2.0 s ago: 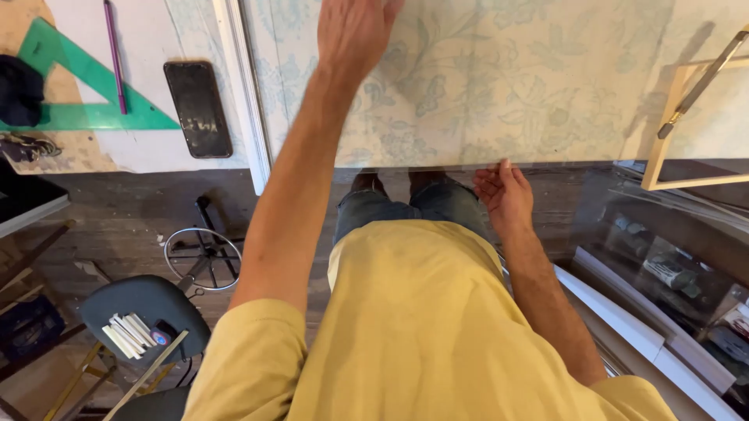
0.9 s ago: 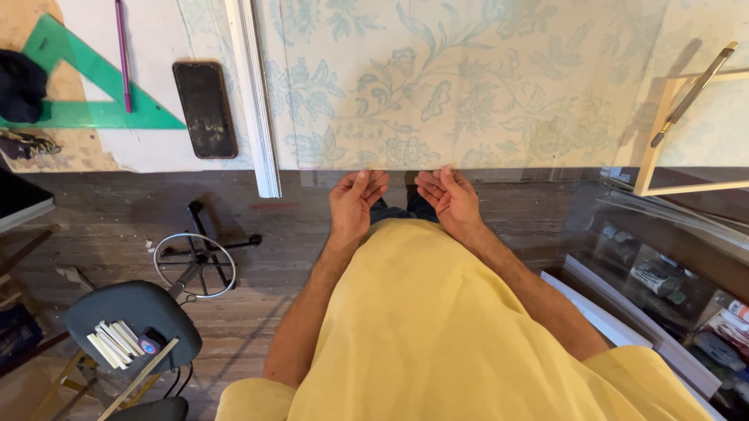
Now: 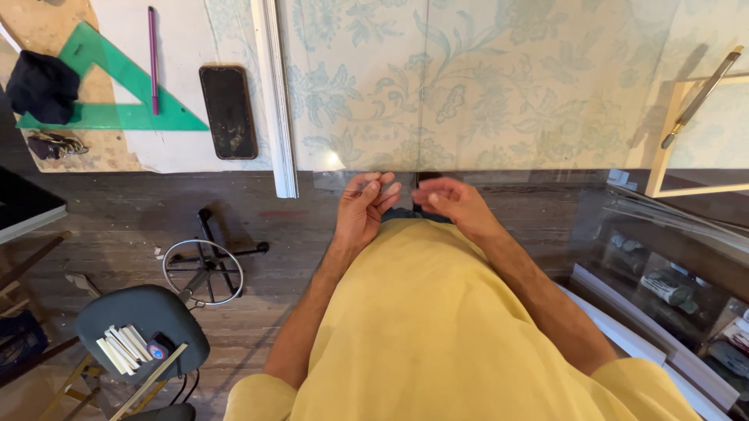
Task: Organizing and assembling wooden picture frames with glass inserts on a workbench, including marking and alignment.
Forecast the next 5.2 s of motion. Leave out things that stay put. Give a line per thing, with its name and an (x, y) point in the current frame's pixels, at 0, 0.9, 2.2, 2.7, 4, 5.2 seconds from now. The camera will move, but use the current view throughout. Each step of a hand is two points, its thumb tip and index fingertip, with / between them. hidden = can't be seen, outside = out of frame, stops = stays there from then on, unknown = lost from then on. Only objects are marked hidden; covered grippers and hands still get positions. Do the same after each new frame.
small clear glass pane: (355, 89) (361, 81) (356, 79) (356, 71) (378, 77) (425, 82)
large clear glass sheet: (532, 84) (549, 85) (734, 29) outside outside outside
left hand: (376, 185)/(377, 176) (359, 187)/(362, 180) (371, 182)/(374, 175) (380, 177)/(383, 169) (395, 182)/(396, 166) (364, 173)/(363, 161)
right hand: (428, 198)/(422, 186) (500, 175)/(499, 183) (689, 32)/(716, 19) (686, 8)/outside (454, 153)/(447, 140) (541, 12)/outside

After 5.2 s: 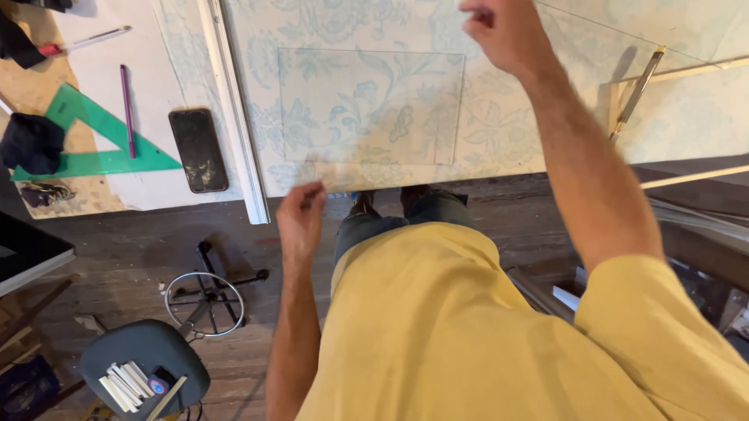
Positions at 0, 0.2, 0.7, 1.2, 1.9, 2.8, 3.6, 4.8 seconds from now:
small clear glass pane: (370, 105) (370, 105) (377, 122) (367, 136) (357, 133) stops
long white straightedge: (232, 103) (232, 103) (232, 103) (232, 103) (232, 103) (249, 108) (413, 134) (415, 124)
brass-tipped glass cutter: (637, 94) (637, 94) (637, 94) (637, 94) (637, 94) (637, 94) (637, 94) (619, 153)
left hand: (322, 192)/(321, 181) (317, 110)/(299, 78) (319, 118)/(301, 97) (319, 205)/(295, 162) (308, 201)/(278, 172) (275, 213)/(274, 211) (347, 239)/(346, 231) (412, 165)/(428, 126)
right hand: (462, 34)/(460, 14) (468, 68)/(469, 38) (452, 111)/(454, 78) (446, 184)/(454, 155) (437, 185)/(451, 155) (340, 238)/(336, 232) (414, 217)/(417, 210) (609, 134)/(613, 138)

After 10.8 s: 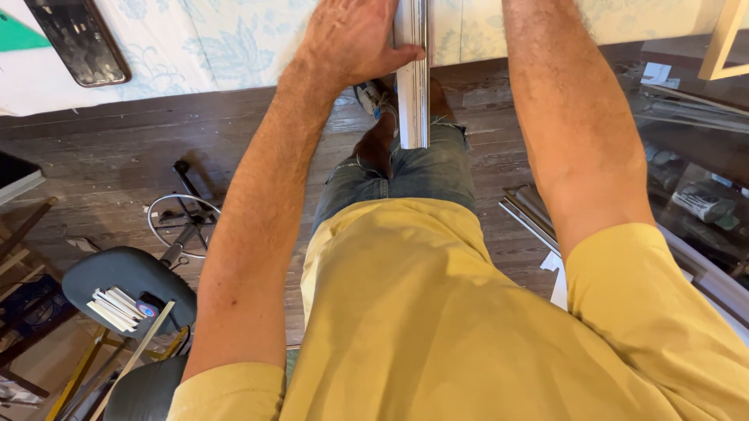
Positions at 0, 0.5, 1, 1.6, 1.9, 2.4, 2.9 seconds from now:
brass-tipped glass cutter: hidden (530, 33) (473, 84) (499, 20) outside outside (474, 42)

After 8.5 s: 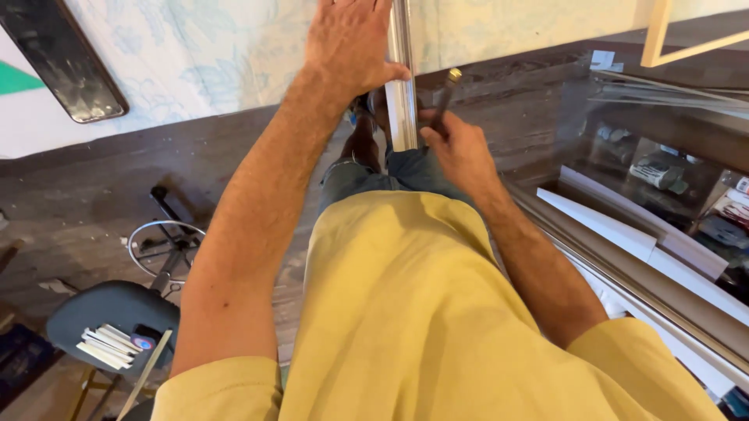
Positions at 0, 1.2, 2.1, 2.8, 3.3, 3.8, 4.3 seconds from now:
small clear glass pane: (298, 37) (298, 37) (310, 7) outside outside outside outside
long white straightedge: (400, 35) outside outside stops
brass-tipped glass cutter: (445, 103) outside (524, 8) stops
right hand: (426, 132)/(423, 119) (510, 37)/(536, 37) (443, 9)/(434, 7) outside outside unknown

